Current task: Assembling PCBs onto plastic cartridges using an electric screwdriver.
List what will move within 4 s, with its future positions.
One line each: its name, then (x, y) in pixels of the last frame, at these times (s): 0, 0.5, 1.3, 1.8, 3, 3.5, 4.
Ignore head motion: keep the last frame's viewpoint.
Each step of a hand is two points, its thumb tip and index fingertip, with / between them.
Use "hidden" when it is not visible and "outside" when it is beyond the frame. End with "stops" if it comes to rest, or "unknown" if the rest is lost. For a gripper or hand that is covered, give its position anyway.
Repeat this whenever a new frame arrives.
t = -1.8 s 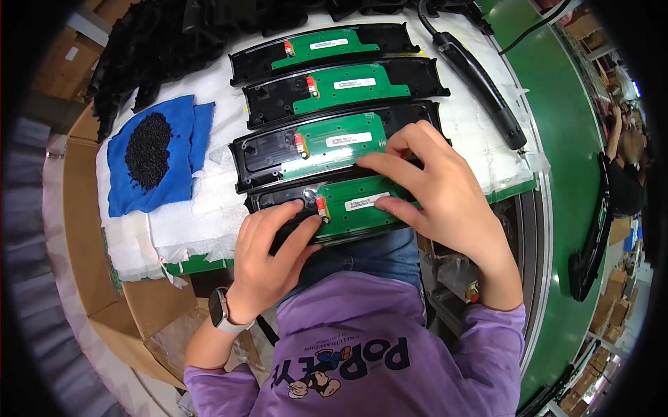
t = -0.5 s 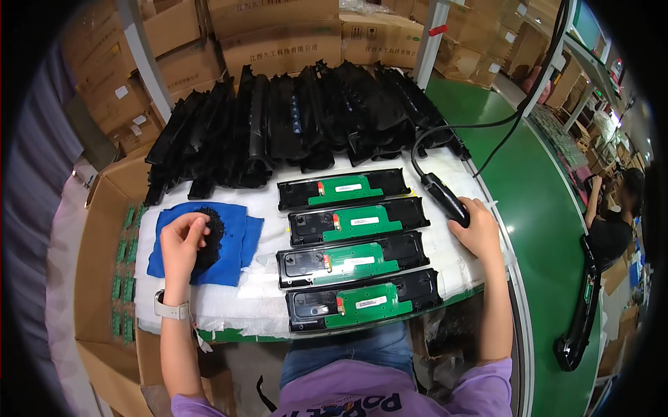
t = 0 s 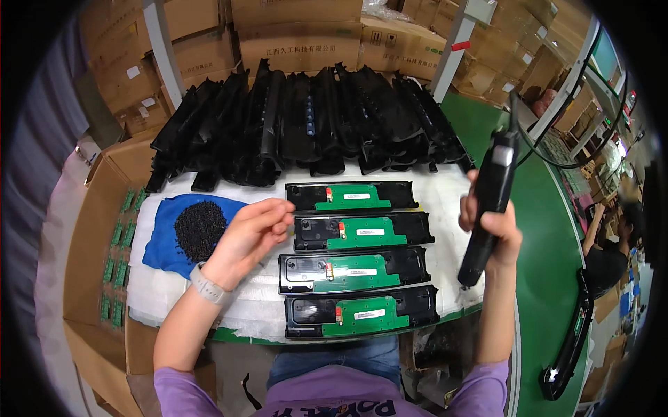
black electric screwdriver: (487, 208) (439, 132) (401, 135) (362, 109) hidden (389, 123) (378, 122)
left hand: (281, 208)/(291, 209) (336, 226)/(343, 229) (337, 237)/(342, 237) (314, 217)/(315, 217) (316, 212)/(322, 214) (317, 217)/(323, 216) (287, 200)/(299, 200)
right hand: (486, 217)/(468, 174) (482, 113)/(419, 85) (412, 103)/(391, 113) (339, 106)/(338, 112) unknown

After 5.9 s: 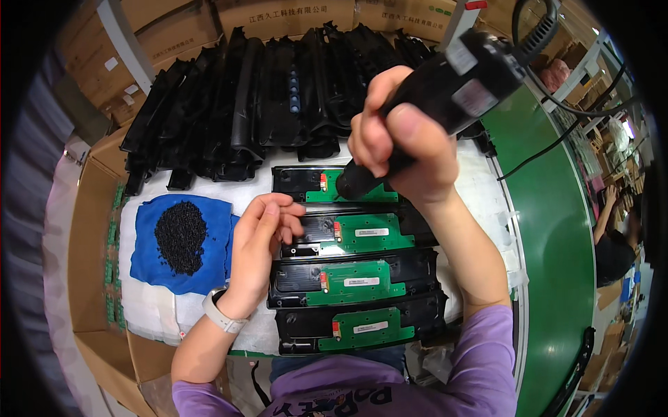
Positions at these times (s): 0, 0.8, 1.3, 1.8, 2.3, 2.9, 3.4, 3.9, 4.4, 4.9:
black electric screwdriver: (430, 109) (395, 114) (388, 121) (377, 132) (388, 123) (429, 132) (443, 122) (439, 130) (417, 124) (476, 168)
left hand: (283, 208)/(292, 202) (275, 205)/(289, 199) (278, 202)/(293, 214) (296, 211)/(302, 215) (295, 209)/(297, 212) (301, 221)/(303, 224) (279, 206)/(292, 204) (277, 207)/(291, 203) (287, 209)/(299, 216) (300, 215)/(310, 231)
right hand: (395, 112)/(368, 100) (335, 154)/(338, 128) (322, 169)/(328, 140) (314, 190)/(325, 164) (327, 171)/(328, 144) (457, 89)/(391, 86) (431, 98)/(398, 95) (397, 134)/(394, 121) (367, 141)/(379, 135) (519, 139)/(470, 116)

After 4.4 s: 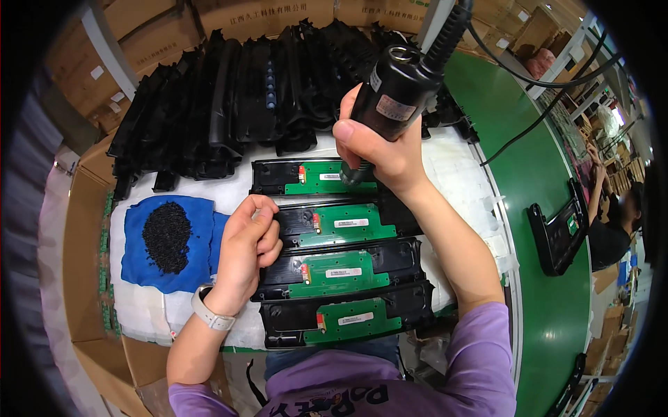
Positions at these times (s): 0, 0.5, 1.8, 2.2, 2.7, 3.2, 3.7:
black electric screwdriver: (386, 109) (439, 143) (424, 156) (419, 152) (416, 153) (406, 150) (401, 152)
left hand: (266, 203)/(279, 209) (278, 208)/(290, 223) (305, 239)/(306, 239) (310, 248)/(310, 244) (308, 242)/(306, 240) (308, 247)/(307, 241) (286, 219)/(296, 224)
right hand: (336, 129)/(349, 123) (483, 109)/(428, 91) (472, 107)/(418, 95) (446, 103)/(400, 104) (457, 102)/(404, 103) (437, 87)/(394, 99) (446, 79)/(404, 91)

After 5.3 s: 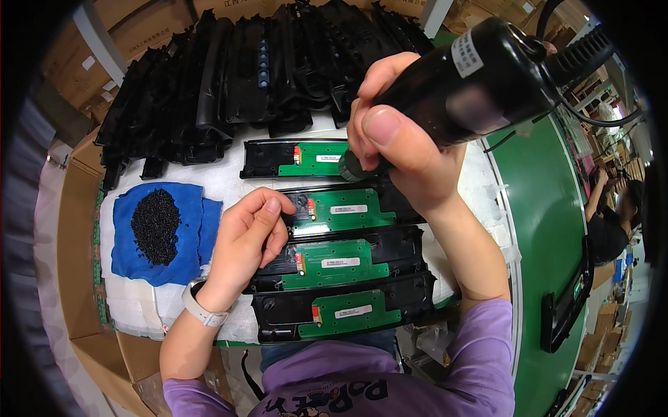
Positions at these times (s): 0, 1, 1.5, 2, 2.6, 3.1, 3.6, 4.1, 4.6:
black electric screwdriver: (444, 99) (440, 97) (446, 96) (427, 96) (420, 101) (415, 103) (406, 105) (457, 95) (451, 116)
left hand: (275, 198)/(292, 212) (257, 197)/(267, 175) (258, 200)/(268, 184) (255, 203)/(269, 185) (256, 205)/(270, 184) (257, 204)/(270, 185) (258, 203)/(270, 185) (260, 199)/(266, 186) (289, 211)/(286, 219)
right hand: (363, 118)/(365, 85) (360, 114)/(361, 88) (363, 115)/(364, 86) (353, 115)/(361, 92) (343, 129)/(356, 99) (337, 133)/(356, 106) (332, 139)/(348, 117) (411, 110)/(384, 86) (526, 77)/(452, 50)

